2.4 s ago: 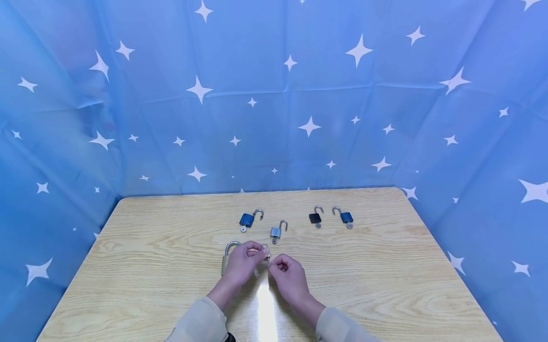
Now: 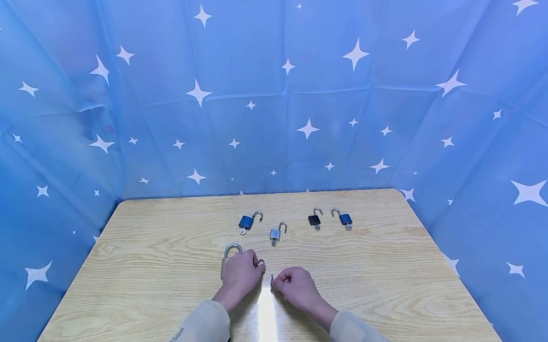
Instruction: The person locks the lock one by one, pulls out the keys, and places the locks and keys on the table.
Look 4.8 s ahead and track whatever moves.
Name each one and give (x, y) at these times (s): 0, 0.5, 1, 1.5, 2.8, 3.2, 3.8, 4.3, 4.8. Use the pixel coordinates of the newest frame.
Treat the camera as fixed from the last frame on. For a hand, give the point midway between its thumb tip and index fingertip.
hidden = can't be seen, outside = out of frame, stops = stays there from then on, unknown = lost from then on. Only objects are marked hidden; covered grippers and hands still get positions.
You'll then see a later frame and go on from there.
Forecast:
tiny silver key: (272, 283) (267, 285) (262, 283) stops
left hand: (266, 267) (260, 255) (248, 247) (249, 247) (245, 232) (248, 225) (253, 225) (253, 226) (253, 229)
right hand: (280, 286) (275, 290) (271, 288) (272, 288) (286, 271) (295, 261) (302, 258) stops

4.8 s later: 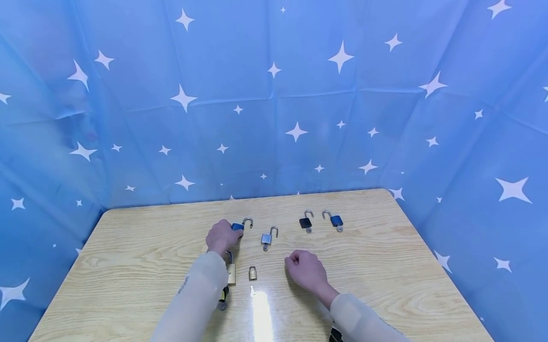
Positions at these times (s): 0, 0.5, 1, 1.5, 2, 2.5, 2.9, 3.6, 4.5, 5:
blue padlock: (237, 228) (236, 229) (242, 232) (268, 254) (277, 264) (276, 266) stops
round-headed silver key: hidden hidden (241, 244) (269, 269) (278, 279) stops
left hand: (244, 234) (241, 236) (249, 235) (275, 255) (286, 266) stops
right hand: (294, 265) (293, 266) (293, 264) (297, 258) (297, 249) (294, 242) (284, 248) (283, 248) (281, 253) (278, 252)

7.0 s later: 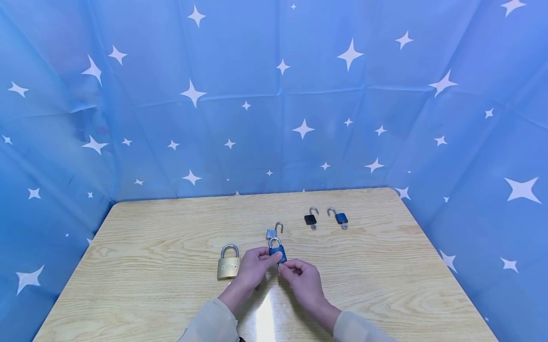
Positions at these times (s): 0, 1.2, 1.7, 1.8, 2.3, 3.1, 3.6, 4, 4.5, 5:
blue padlock: (277, 253) (274, 251) (269, 247) (270, 248) (276, 259) (278, 263) stops
round-headed silver key: (281, 266) (278, 270) (284, 268) (286, 266) (290, 265) (285, 280) (282, 282) (280, 286) stops
left hand: (288, 255) (284, 252) (279, 248) (280, 248) (284, 262) (283, 265) (282, 265) (281, 265) (275, 251) (265, 249)
right hand: (286, 267) (284, 277) (290, 272) (292, 270) (296, 269) (292, 285) (290, 287) (288, 290) stops

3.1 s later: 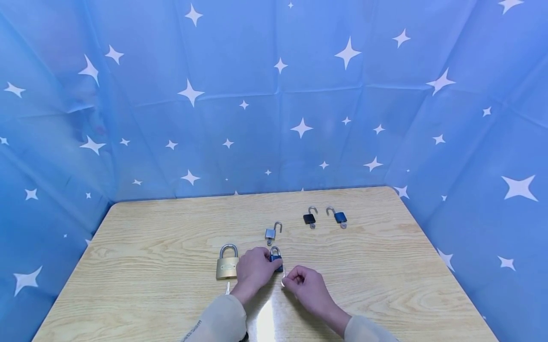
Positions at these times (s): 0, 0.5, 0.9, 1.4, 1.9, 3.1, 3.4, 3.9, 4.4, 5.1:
round-headed silver key: (283, 279) (281, 282) (279, 286) stops
left hand: (282, 264) (281, 264) (280, 264) (274, 250) (264, 249) (265, 253) (266, 251) (272, 238) (274, 238) (278, 235)
right hand: (291, 284) (289, 286) (287, 289) (284, 292) (285, 291) (288, 290) (289, 284) (300, 266) (299, 255) (302, 253)

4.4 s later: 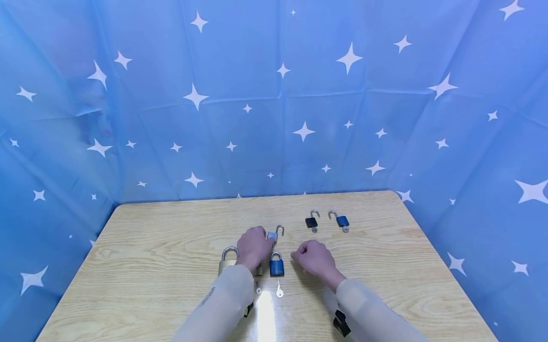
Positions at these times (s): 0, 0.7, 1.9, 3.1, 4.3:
silver padlock: (272, 237) (274, 238) (273, 235) (285, 246) (284, 248)
left hand: (276, 241) (280, 238) (279, 240) (292, 247) (291, 247)
right hand: (301, 258) (304, 256) (304, 255) (293, 230) (292, 233)

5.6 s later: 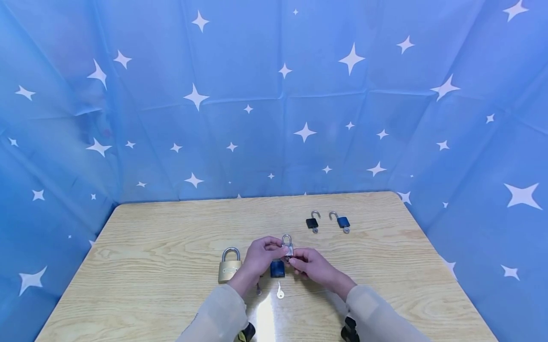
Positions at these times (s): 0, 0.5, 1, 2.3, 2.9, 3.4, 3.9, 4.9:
silver padlock: (288, 250) (286, 250) (288, 248) (288, 245) (293, 254) (296, 263) (296, 264) (298, 268)
small silver key: (288, 260) (286, 260) (287, 259) (289, 259) (298, 281) (301, 289) (300, 290) (298, 291)
left hand: (293, 247) (291, 247) (293, 247) (292, 244) (299, 252) (300, 262) stops
right hand: (294, 262) (291, 262) (293, 261) (293, 268) (306, 286) (311, 294) stops

